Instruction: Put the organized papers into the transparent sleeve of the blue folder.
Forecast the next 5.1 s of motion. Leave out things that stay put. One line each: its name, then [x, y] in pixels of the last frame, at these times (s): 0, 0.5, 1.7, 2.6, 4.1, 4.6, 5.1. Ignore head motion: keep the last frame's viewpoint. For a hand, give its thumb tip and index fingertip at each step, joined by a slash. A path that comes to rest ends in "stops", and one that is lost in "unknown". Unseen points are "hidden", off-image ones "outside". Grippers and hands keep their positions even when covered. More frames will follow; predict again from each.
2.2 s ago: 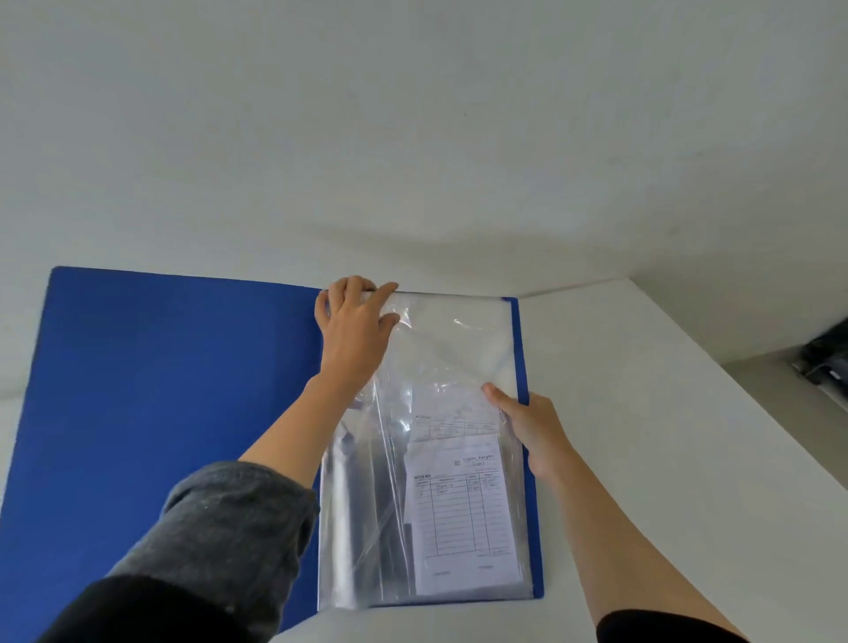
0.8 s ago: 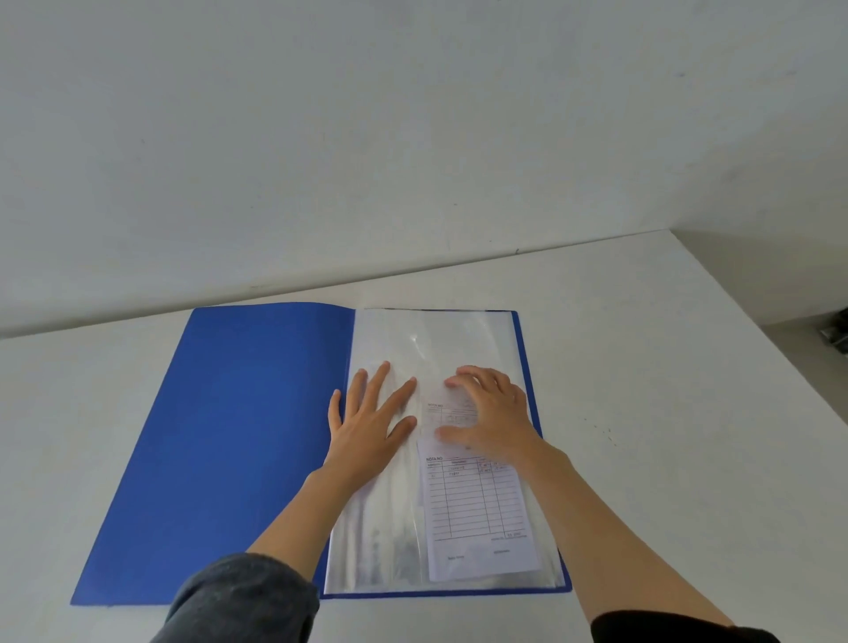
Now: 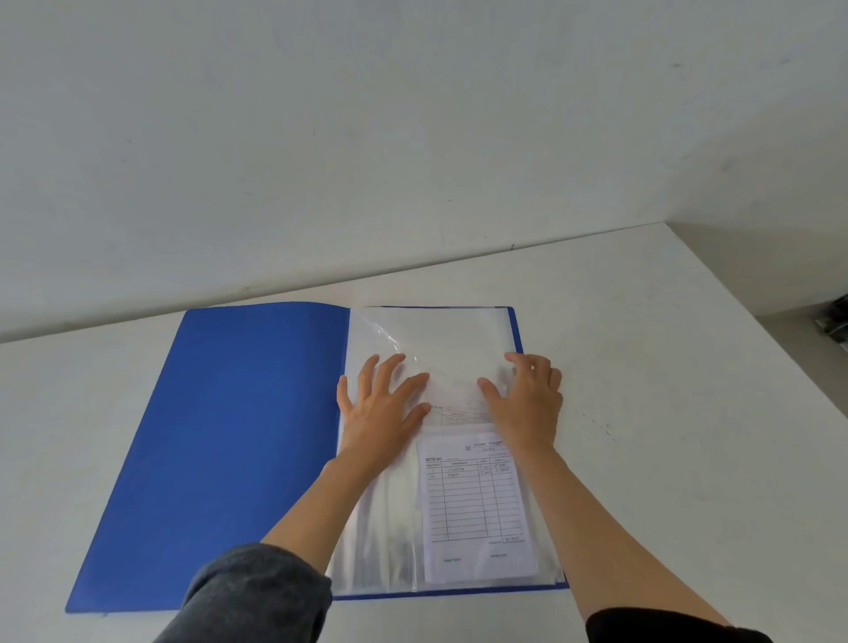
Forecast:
blue folder with clear sleeves: [337, 445] [337, 445] [337, 445] [332, 435] [314, 264] [323, 245] [322, 254]
stack of white paper receipts: [473, 483] [475, 487] [467, 480] [465, 472] [491, 346] [471, 336] [476, 344]
left hand: [428, 398]/[427, 374] [422, 378]/[433, 372] [357, 373]/[340, 344] [357, 353]/[343, 313] [378, 112]/[394, 34] [408, 150]/[416, 30] [417, 138]/[417, 18]
right hand: [486, 378]/[507, 356] [501, 376]/[507, 378] [499, 377]/[533, 347] [487, 331]/[497, 330] [597, 192]/[611, 224] [522, 160]/[577, 49] [527, 161]/[552, 185]

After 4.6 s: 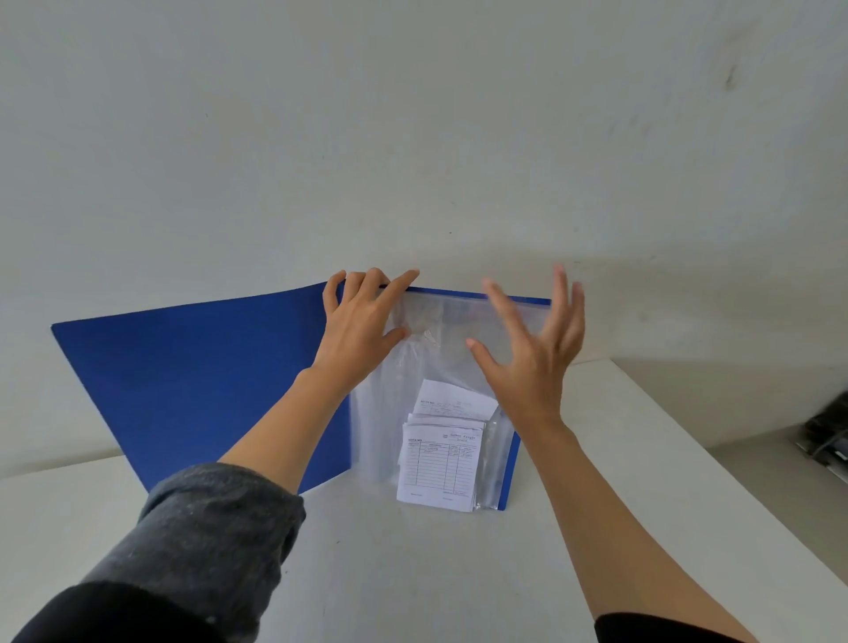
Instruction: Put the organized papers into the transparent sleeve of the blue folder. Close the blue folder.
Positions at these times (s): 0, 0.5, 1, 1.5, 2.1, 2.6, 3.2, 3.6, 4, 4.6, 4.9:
blue folder with clear sleeves: [348, 387] [348, 394] [348, 394] [348, 397] [345, 396] [343, 395] [346, 390] [347, 470] [359, 517] [359, 528] [361, 526]
stack of white paper receipts: [444, 447] [448, 452] [450, 455] [451, 463] [452, 443] [451, 446] [450, 445] [474, 543] [482, 590] [461, 585] [472, 561]
left hand: [403, 327]/[408, 269] [408, 321]/[408, 264] [405, 319]/[408, 266] [408, 326]/[409, 266] [400, 323]/[407, 265] [394, 319]/[402, 263] [400, 312]/[396, 275] [416, 352]/[411, 318] [417, 412]/[408, 377] [310, 528]/[292, 494] [273, 557]/[246, 529]
right hand: [472, 334]/[493, 283] [475, 335]/[491, 349] [467, 322]/[478, 341] [469, 351]/[479, 358] [471, 314]/[490, 345] [467, 317]/[489, 338] [484, 389]/[505, 377] [491, 430]/[500, 442] [494, 475]/[499, 462] [440, 513]/[453, 487] [335, 574]/[360, 550]

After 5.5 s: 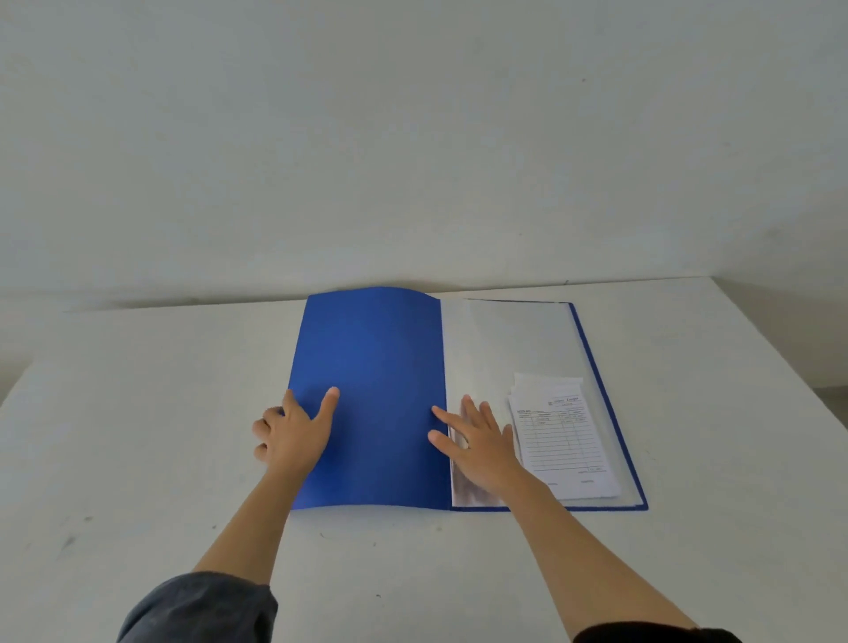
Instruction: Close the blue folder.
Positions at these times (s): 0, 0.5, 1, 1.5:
blue folder with clear sleeves: [445, 398] [456, 395] [479, 397] [576, 390]
left hand: [332, 389]/[288, 390] [358, 370]/[350, 379] [416, 313]/[446, 327] [576, 429]/[582, 408]
right hand: [431, 431]/[436, 401] [441, 415]/[444, 393] [484, 358]/[461, 358] [670, 405]/[659, 383]

